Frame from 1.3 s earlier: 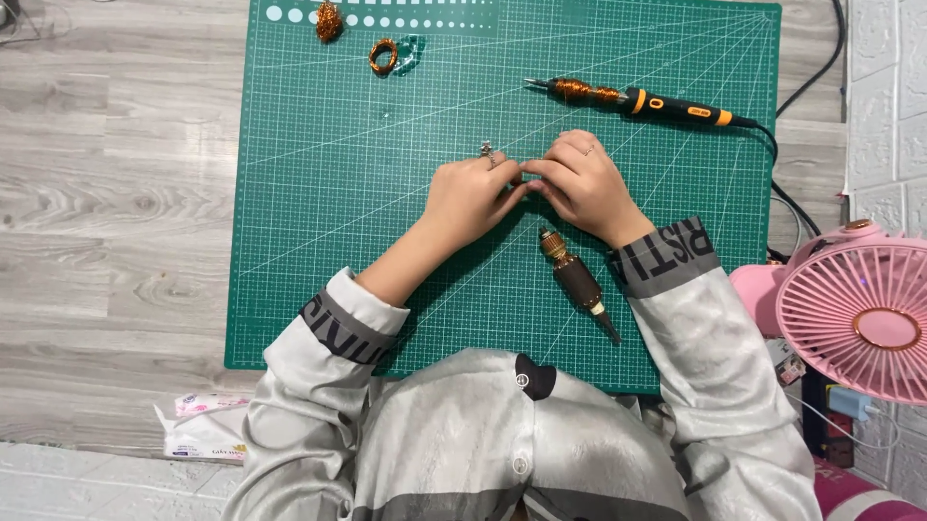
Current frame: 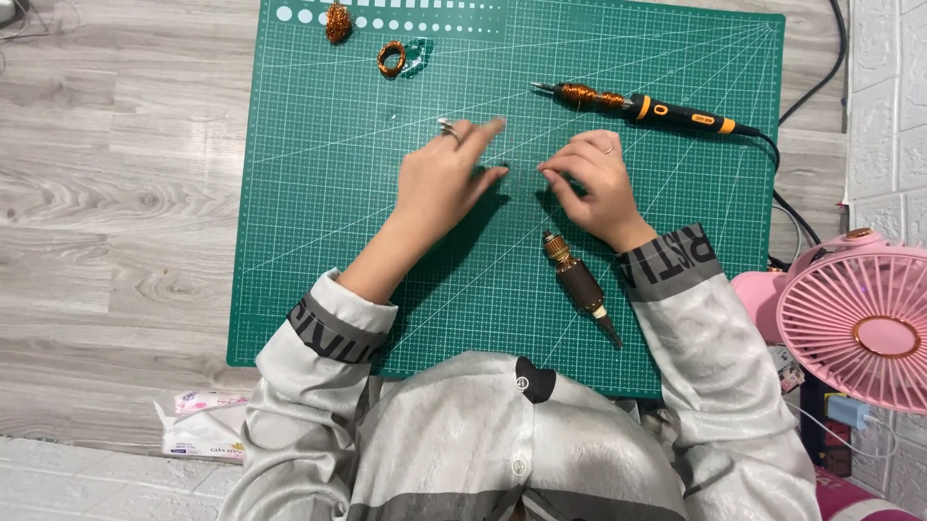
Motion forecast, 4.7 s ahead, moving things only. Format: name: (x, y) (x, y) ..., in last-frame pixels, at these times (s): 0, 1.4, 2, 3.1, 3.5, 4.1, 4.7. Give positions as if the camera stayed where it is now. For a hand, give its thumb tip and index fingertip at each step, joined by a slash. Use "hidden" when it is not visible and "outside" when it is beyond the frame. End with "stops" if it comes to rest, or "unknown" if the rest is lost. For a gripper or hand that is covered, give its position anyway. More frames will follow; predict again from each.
brown and brass hand drill: (579, 284) (552, 287) (558, 271) (511, 173) (510, 168) (512, 168) (518, 171)
left hand: (503, 168)/(498, 128) (588, 322)/(575, 282) (564, 303)/(554, 243) (519, 208)/(511, 149) (502, 178)/(509, 147) (494, 165)/(510, 145) (498, 169)/(517, 151)
right hand: (542, 171)/(540, 168) (569, 142)/(558, 146) (573, 141)/(562, 145) (532, 182)/(528, 177) (532, 184)/(529, 176) (529, 186)/(529, 182) (531, 189)/(531, 188)

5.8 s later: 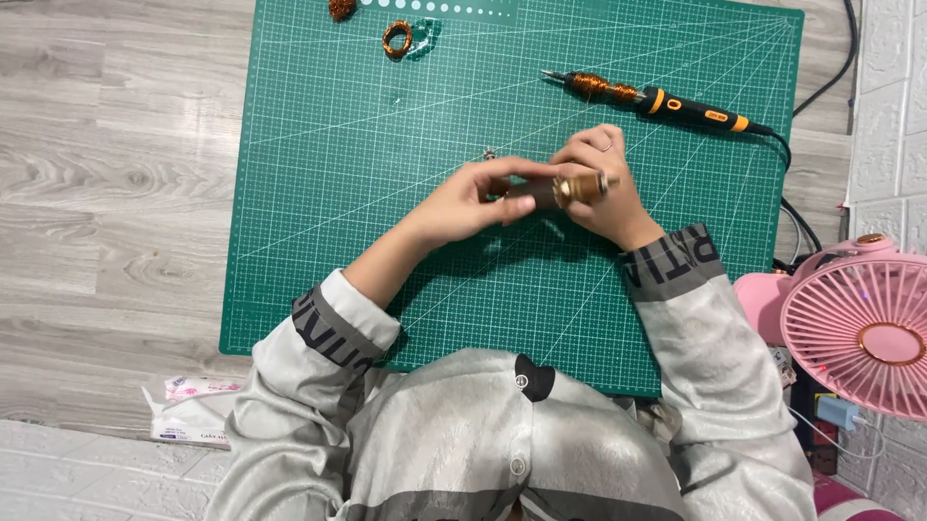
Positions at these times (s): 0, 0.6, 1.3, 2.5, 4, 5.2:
brown and brass hand drill: (539, 192) (536, 209) (533, 189) (524, 152) (506, 144) (514, 152)
left hand: (531, 201)/(549, 168) (528, 218)/(537, 195) (536, 179)/(534, 156) (516, 169)/(512, 151) (511, 155)/(487, 143) (510, 154)/(487, 155)
right hand: (546, 172)/(546, 178) (543, 170)/(550, 166) (539, 174)/(543, 168) (530, 174)/(526, 167) (529, 175)/(519, 160) (520, 178)/(520, 173)

